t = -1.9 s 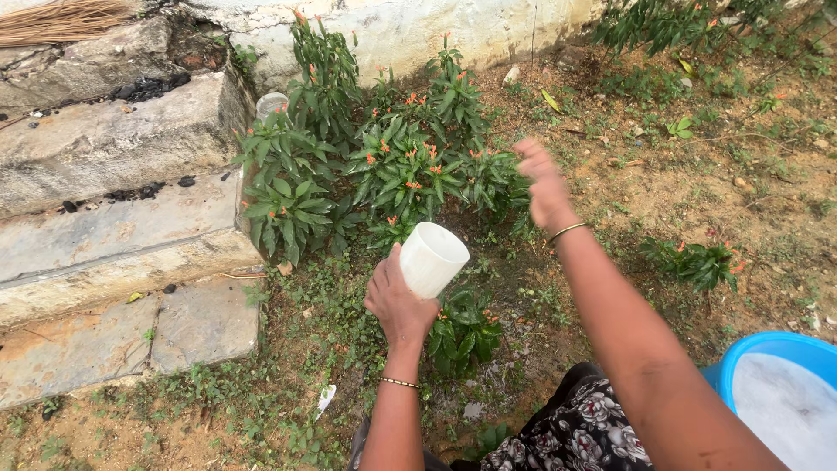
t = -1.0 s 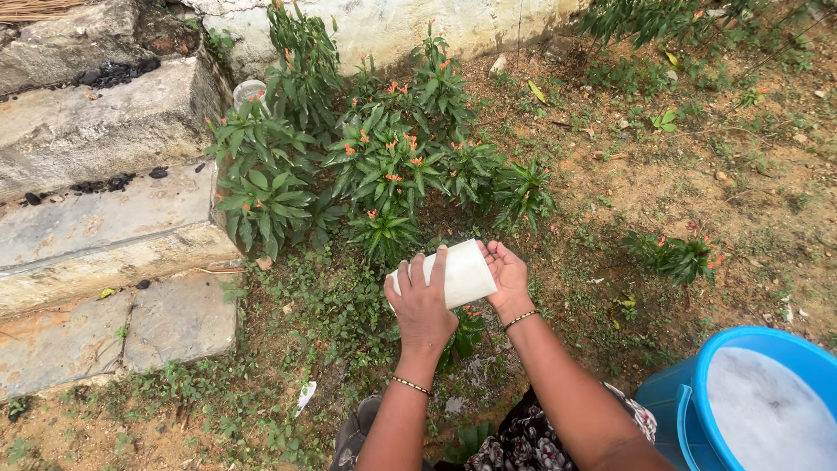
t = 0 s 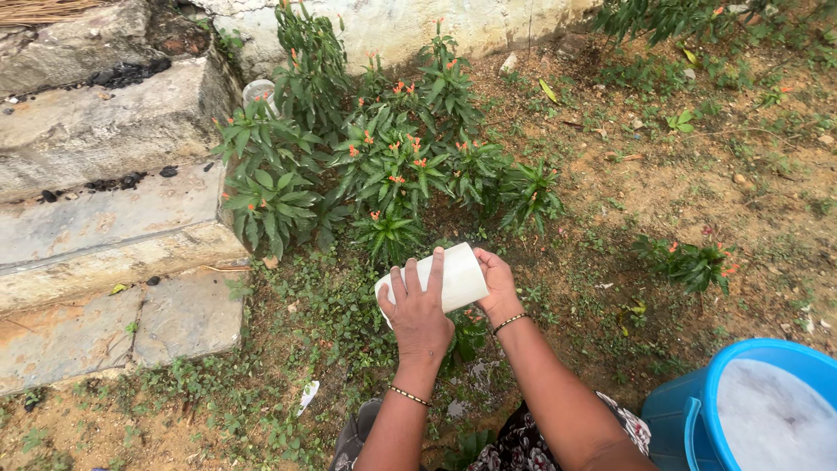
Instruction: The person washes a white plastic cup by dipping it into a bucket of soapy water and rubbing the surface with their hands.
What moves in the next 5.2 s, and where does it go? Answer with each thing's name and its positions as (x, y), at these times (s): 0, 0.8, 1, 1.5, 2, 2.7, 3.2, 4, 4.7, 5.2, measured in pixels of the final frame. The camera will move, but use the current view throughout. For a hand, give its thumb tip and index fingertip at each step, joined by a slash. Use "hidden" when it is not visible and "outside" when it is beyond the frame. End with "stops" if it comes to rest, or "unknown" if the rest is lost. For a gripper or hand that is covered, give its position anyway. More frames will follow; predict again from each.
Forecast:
white plastic cup: (438, 281) (411, 268) (409, 266) (430, 275) (438, 282) (430, 305) (428, 316) (430, 299) (419, 296) (400, 283)
left hand: (432, 310)/(436, 250) (420, 311)/(373, 257) (418, 309)/(371, 254) (427, 318)/(393, 259) (427, 321)/(405, 262) (424, 356)/(387, 290) (427, 374)/(386, 299) (418, 335)/(398, 279) (400, 327)/(401, 273) (414, 327)/(361, 275)
right hand: (478, 250)/(468, 250) (467, 186)/(468, 192) (549, 132)/(551, 125) (482, 249)/(465, 258) (462, 283)/(449, 267) (461, 301)/(445, 286) (460, 314)/(443, 299) (458, 265)/(446, 270) (455, 273)/(446, 276) (434, 319)/(436, 326)

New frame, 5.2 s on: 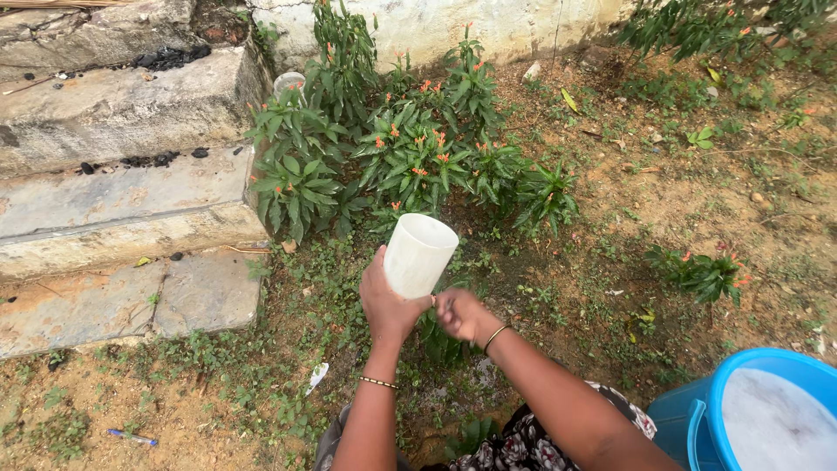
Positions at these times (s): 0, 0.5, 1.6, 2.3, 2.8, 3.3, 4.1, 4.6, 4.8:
white plastic cup: (417, 258) (399, 262) (427, 281) (416, 287) (409, 271) (376, 261) (421, 275) (435, 286) (434, 287)
left hand: (427, 300)/(381, 248) (412, 307)/(360, 254) (412, 312)/(393, 262) (401, 320)/(397, 264) (410, 316)/(372, 262) (394, 303)/(339, 261) (422, 322)/(384, 263) (422, 320)/(404, 267) (417, 320)/(407, 267)
right hand: (444, 301)/(446, 307) (544, 175)/(541, 181) (462, 256)/(453, 265) (448, 274)/(438, 274) (450, 279)/(452, 285) (449, 203)/(449, 203) (470, 258)/(462, 262) stops

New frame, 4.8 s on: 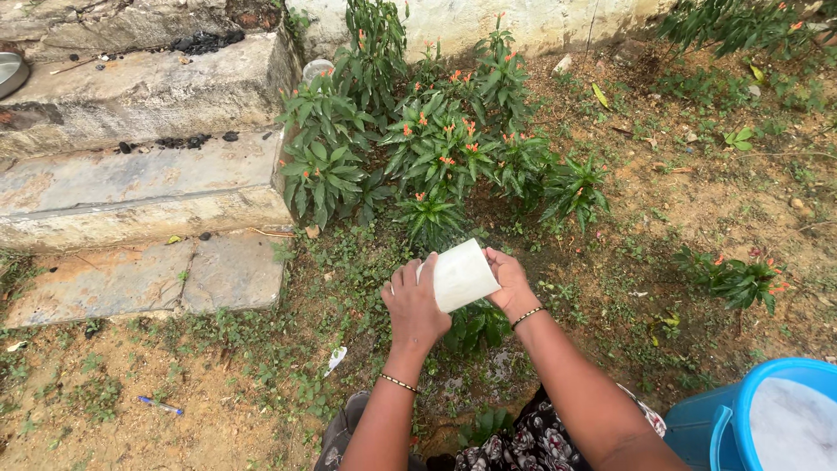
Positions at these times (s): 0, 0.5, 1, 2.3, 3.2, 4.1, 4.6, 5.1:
white plastic cup: (455, 277) (452, 276) (460, 264) (394, 244) (455, 271) (443, 275) (426, 257) (406, 256)
left hand: (437, 309)/(430, 256) (437, 304)/(437, 251) (448, 300)/(424, 245) (415, 282)/(355, 244) (439, 306)/(426, 251) (427, 304)/(427, 252) (429, 302)/(387, 250) (417, 299)/(369, 255)
right hand: (490, 247)/(479, 251) (486, 256)/(470, 254) (492, 255)/(476, 250) (491, 255)/(483, 255) (486, 247)/(476, 252) (479, 260)/(468, 260) (462, 275)/(462, 283) (521, 150)/(532, 153)

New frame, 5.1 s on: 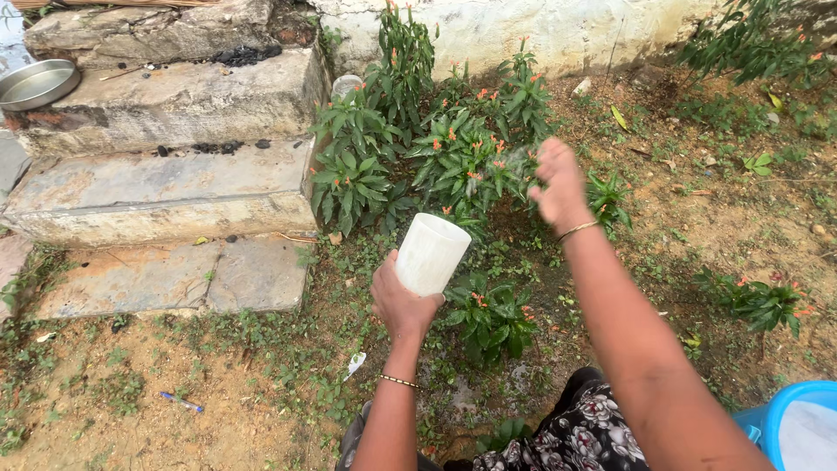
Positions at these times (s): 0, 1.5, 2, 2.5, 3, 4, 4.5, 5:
white plastic cup: (429, 256) (472, 275) (469, 276) (443, 252) (408, 249) (461, 262) (466, 274) (464, 275)
left hand: (439, 300)/(393, 254) (456, 303)/(458, 252) (456, 303)/(463, 255) (455, 290)/(408, 248) (436, 279)/(386, 247) (455, 303)/(425, 251) (448, 303)/(443, 255) (447, 301)/(451, 253)
right hand: (543, 159)/(554, 162) (505, 266)/(496, 268) (505, 267)/(493, 266) (487, 286)/(494, 292) (482, 152)/(468, 145) (505, 261)/(497, 267) (499, 261)/(490, 265) (497, 267)/(487, 264)

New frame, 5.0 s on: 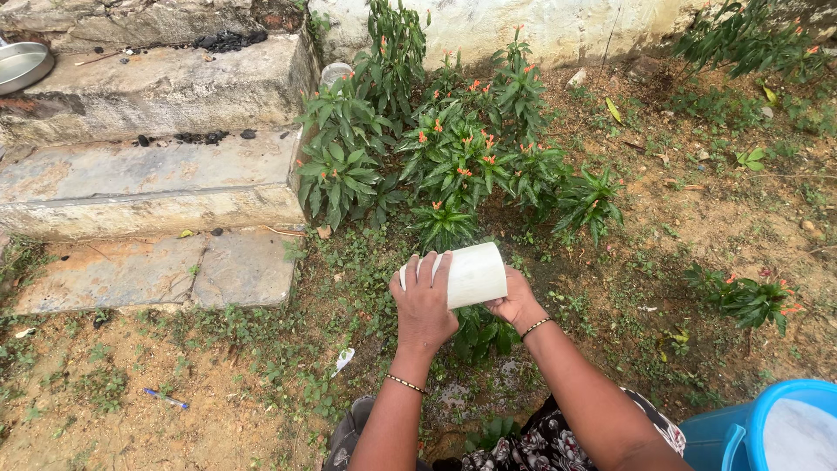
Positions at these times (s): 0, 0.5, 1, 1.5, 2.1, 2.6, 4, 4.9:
white plastic cup: (458, 277) (455, 276) (454, 263) (427, 253) (451, 262) (469, 274) (461, 280) (434, 256)
left hand: (440, 303)/(444, 254) (440, 302)/(446, 255) (441, 301)/(415, 250) (435, 294)/(391, 250) (450, 308)/(412, 252) (452, 309)/(439, 255) (449, 308)/(448, 259) (453, 288)/(406, 251)
right hand: (491, 267)/(482, 264) (490, 266)/(478, 266) (476, 285)/(471, 291) (565, 139)/(561, 128) (518, 261)/(509, 262) (502, 257)/(492, 261) (494, 265)/(480, 264) (459, 309)/(465, 316)

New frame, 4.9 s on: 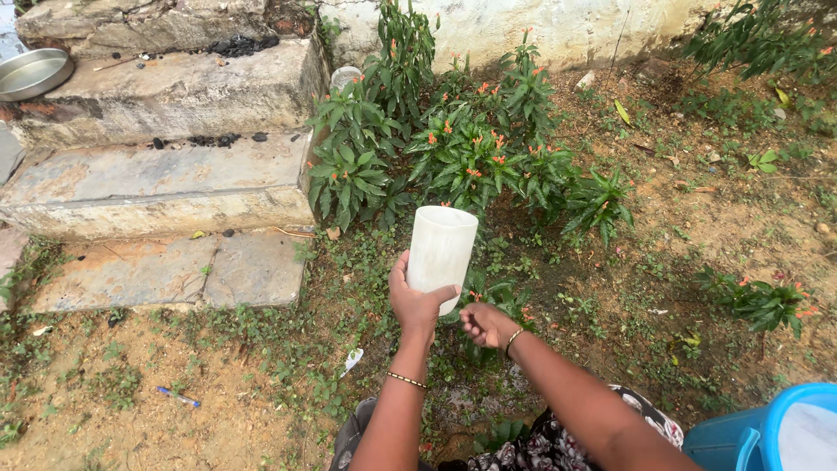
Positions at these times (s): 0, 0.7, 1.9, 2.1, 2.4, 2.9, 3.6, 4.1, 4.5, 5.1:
white plastic cup: (439, 256) (453, 257) (492, 267) (487, 269) (491, 265) (467, 255) (466, 259) (471, 262) (475, 262) (489, 272)
left hand: (458, 288)/(411, 252) (468, 290)/(425, 251) (474, 297)/(461, 248) (472, 298)/(476, 251) (475, 293)/(483, 248) (469, 295)/(432, 247) (473, 298)/(436, 251) (476, 303)/(437, 253) (475, 305)/(440, 251) (472, 309)/(458, 257)
right hand: (465, 310)/(470, 317) (584, 194)/(569, 193) (525, 252)/(517, 257) (521, 257)/(509, 255) (523, 258)/(507, 252) (500, 275)/(504, 279) (648, 214)/(654, 213) (544, 257)/(535, 257) (537, 254)/(525, 255) (527, 250)/(521, 258)

